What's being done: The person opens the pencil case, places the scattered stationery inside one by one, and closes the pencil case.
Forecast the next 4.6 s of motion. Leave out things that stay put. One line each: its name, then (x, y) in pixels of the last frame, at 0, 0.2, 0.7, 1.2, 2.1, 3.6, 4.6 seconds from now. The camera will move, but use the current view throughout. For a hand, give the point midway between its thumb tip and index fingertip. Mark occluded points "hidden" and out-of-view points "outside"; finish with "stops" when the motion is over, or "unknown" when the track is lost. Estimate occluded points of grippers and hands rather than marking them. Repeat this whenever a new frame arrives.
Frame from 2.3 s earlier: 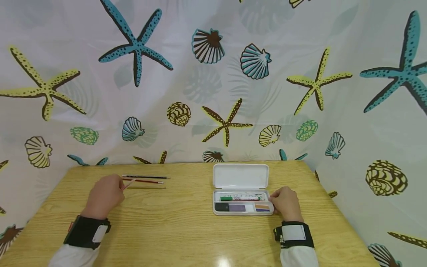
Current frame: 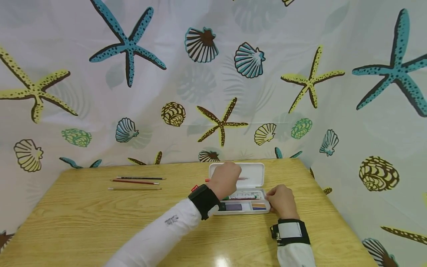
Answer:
pink pencil: (227, 179) (231, 182) (235, 190) (235, 193) stops
left hand: (233, 179) (239, 181) (245, 186) (245, 187) (244, 189) (236, 183) (200, 170)

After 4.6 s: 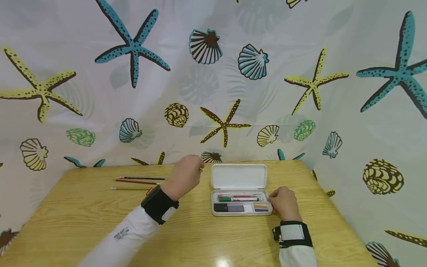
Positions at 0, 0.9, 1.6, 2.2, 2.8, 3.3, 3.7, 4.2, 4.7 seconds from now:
yellow pencil: (137, 188) (137, 188) (138, 189) (137, 190) (136, 191) (138, 191) (151, 187) (174, 182) (205, 177)
left hand: (203, 171) (150, 175) (151, 186) (150, 187) (149, 188) (152, 187) (165, 183) (186, 180) (214, 176)

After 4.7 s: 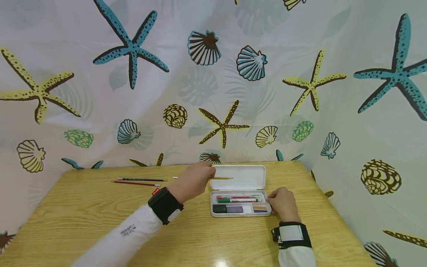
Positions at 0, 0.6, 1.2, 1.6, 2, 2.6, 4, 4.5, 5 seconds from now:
yellow pencil: (204, 178) (231, 185) (237, 191) (238, 193) stops
left hand: (213, 177) (238, 185) (246, 189) (244, 191) (245, 191) (244, 192) (245, 187) (233, 178) (191, 171)

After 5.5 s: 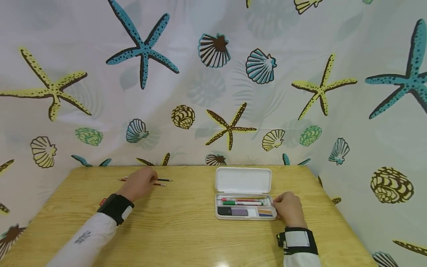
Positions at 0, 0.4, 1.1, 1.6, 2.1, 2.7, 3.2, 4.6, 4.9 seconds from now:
red pencil with white eraser: (142, 182) (142, 182) (142, 184) (140, 188) (139, 189) (139, 190) (146, 183) (188, 172) (199, 173)
left hand: (160, 178) (153, 181) (154, 183) (152, 186) (153, 186) (153, 186) (158, 181) (197, 170) (210, 170)

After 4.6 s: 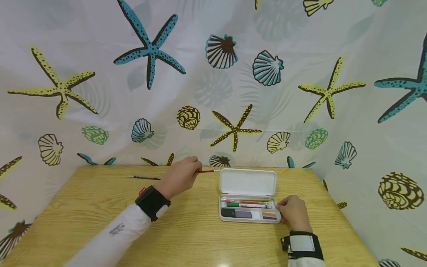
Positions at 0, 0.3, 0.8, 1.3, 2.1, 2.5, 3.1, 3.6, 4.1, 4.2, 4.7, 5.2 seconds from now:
red pencil with white eraser: (193, 173) (204, 174) (225, 177) (239, 175) (246, 187) (246, 192) (246, 198) stops
left hand: (202, 171) (214, 172) (233, 175) (247, 175) (255, 185) (253, 189) (252, 194) (253, 195) (254, 197) (254, 197) (253, 197) (252, 190)

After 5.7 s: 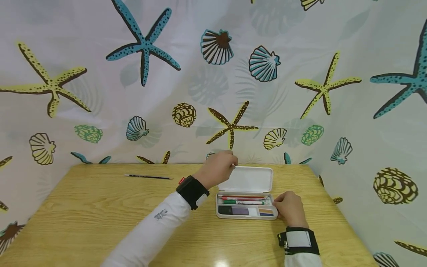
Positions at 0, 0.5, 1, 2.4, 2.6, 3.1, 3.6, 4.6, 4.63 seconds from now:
dark blue pencil: (149, 177) (149, 177) (149, 177) (149, 177) (149, 177) (148, 178) (147, 180) (184, 169) (187, 170)
left hand: (236, 165) (208, 150) (183, 152) (162, 175) (161, 175) (161, 176) (160, 177) (197, 168) (199, 168)

